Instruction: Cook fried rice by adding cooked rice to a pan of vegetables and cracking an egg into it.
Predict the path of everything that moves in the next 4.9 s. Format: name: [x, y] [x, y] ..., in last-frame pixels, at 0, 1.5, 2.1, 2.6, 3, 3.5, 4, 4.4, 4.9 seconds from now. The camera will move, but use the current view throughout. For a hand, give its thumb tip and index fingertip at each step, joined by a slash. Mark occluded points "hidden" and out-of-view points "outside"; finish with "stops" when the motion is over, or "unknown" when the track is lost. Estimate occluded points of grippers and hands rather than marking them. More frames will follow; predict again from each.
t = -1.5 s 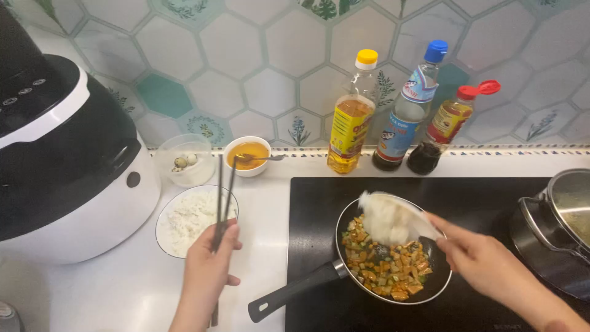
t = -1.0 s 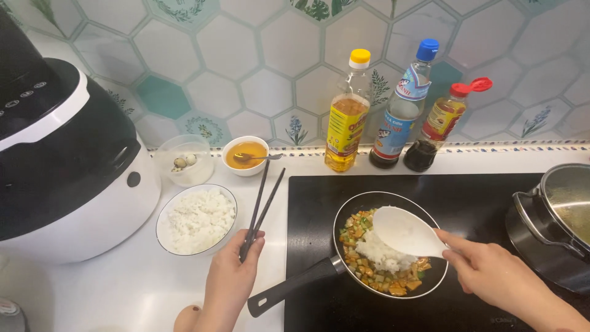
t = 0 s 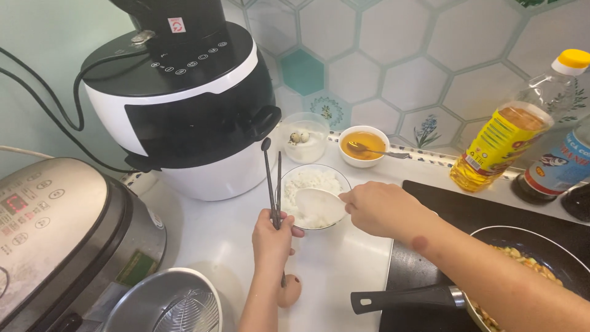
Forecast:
white plastic rice paddle: [332, 204] outside outside [581, 321] outside [568, 305] [579, 308] [586, 301] outside
pair of dark chopsticks: [277, 217] [389, 282] stops
small black frying pan: [527, 281] [538, 310] [537, 308] [531, 296] [536, 302] stops
left hand: [290, 218]/[285, 218] [400, 284]/[387, 282] [397, 290]/[385, 288] stops
right hand: [354, 207]/[341, 202] outside outside outside/[589, 309] outside outside/[586, 307] outside outside outside

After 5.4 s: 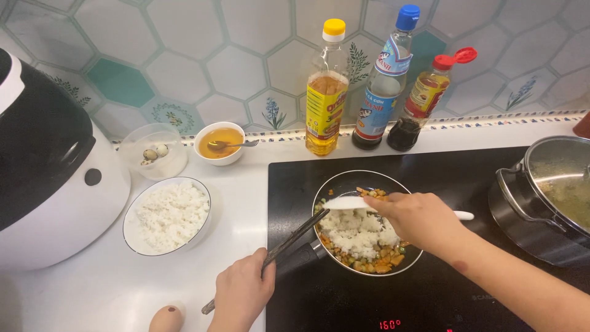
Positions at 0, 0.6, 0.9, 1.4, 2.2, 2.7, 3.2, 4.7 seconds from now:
white plastic rice paddle: [367, 204] [376, 202] [391, 234] [396, 235] [403, 244] [370, 207] [382, 196] [400, 225]
pair of dark chopsticks: [267, 259] [267, 259] [267, 257] [257, 244] [171, 223] stops
left hand: [270, 262]/[264, 264] [270, 262]/[264, 265] [270, 260]/[264, 265] [265, 246]/[253, 256] [225, 220]/[207, 188] [307, 279]/[278, 272] [300, 288]/[270, 280] [302, 286]/[270, 278]
right hand: [397, 215]/[370, 192] [402, 219]/[381, 196] [413, 240]/[388, 219] [421, 247]/[396, 225] [427, 249]/[404, 229] [401, 214]/[375, 195] [407, 206]/[380, 187] [418, 233]/[399, 210]

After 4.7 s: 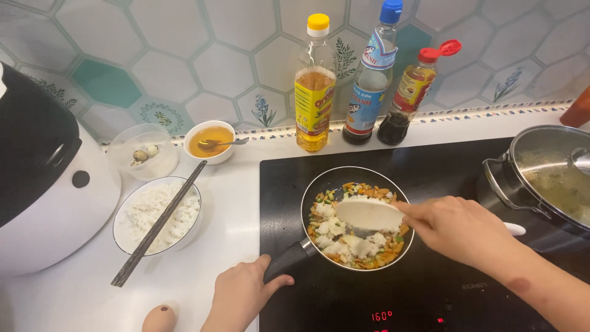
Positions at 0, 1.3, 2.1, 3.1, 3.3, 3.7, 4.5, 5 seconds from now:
white plastic rice paddle: [389, 218] [389, 215] [391, 187] [369, 202] [384, 223] [381, 194] [393, 181] [397, 225]
left hand: [294, 281]/[262, 275] [310, 286]/[295, 255] [287, 276]/[266, 271] [284, 271]/[264, 262] [287, 272]/[268, 265] [289, 275]/[270, 267] [282, 272]/[264, 266] [283, 270]/[260, 272]
right hand: [406, 225]/[388, 203] [401, 223]/[392, 207] [405, 202]/[394, 183] [403, 208]/[362, 193] [415, 226]/[380, 212] [410, 210]/[383, 191] [410, 188]/[389, 168] [416, 216]/[419, 218]

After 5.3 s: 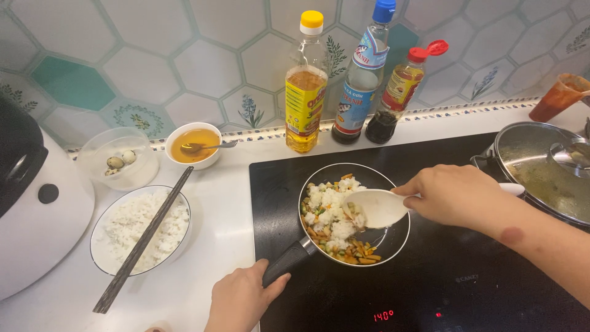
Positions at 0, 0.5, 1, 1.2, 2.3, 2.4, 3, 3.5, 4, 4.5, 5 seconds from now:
white plastic rice paddle: [395, 205] [386, 233] [374, 202] [374, 224] [385, 208] [376, 222] [376, 218] [377, 232] [360, 197] [374, 212] [374, 230]
right hand: [410, 205]/[390, 197] [404, 230]/[378, 218] [401, 214]/[378, 194] [398, 231]/[371, 212] [422, 222]/[384, 201] [412, 234]/[374, 211] [412, 233]/[377, 207] [397, 233]/[373, 213] [396, 205]/[358, 189] [417, 216]/[372, 206] [395, 234]/[378, 215]

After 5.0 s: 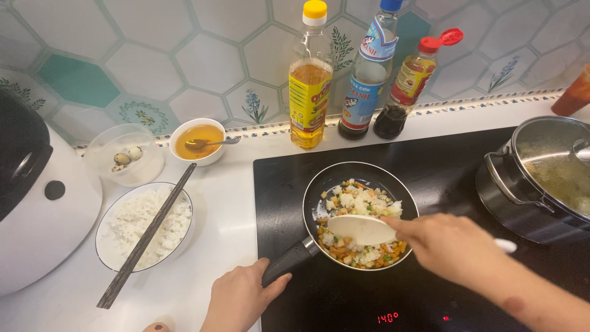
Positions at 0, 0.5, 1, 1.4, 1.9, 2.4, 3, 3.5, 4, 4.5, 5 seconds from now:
white plastic rice paddle: [380, 231] [385, 226] [399, 201] [404, 190] [386, 210] [382, 201] [383, 220] [396, 226] [391, 230] [372, 199] [374, 200]
right hand: [403, 236]/[384, 215] [405, 235]/[386, 214] [421, 217]/[398, 192] [421, 207]/[406, 181] [405, 226]/[389, 201] [412, 225]/[387, 196] [425, 237]/[383, 205] [428, 254]/[388, 216] [429, 255]/[384, 219] [396, 224]/[366, 193] [400, 222]/[368, 194]

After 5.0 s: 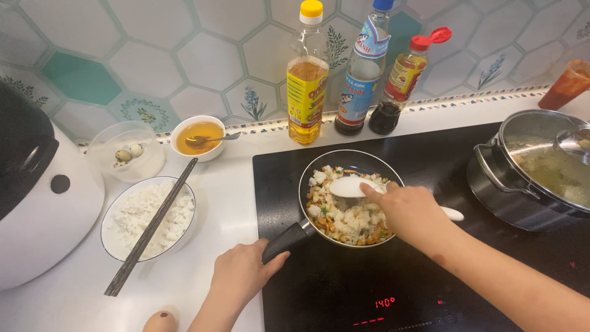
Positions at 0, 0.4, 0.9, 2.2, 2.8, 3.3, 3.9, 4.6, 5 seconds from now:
white plastic rice paddle: [367, 189] [375, 206] [382, 202] [379, 217] [382, 191] [388, 202] [370, 207] [370, 208] [361, 184]
left hand: [286, 256]/[262, 256] [285, 256]/[260, 259] [285, 256]/[261, 258] [284, 268]/[262, 270] [282, 266]/[260, 268] [282, 267]/[261, 268] [283, 266]/[262, 266] [285, 267]/[262, 272] [284, 268]/[262, 265]
right hand: [392, 209]/[362, 184] [407, 224]/[368, 198] [415, 215]/[374, 193] [402, 227]/[379, 199] [408, 208]/[389, 180] [412, 212]/[387, 187] [389, 215]/[371, 196] [385, 212]/[375, 198] [390, 191]/[356, 172]

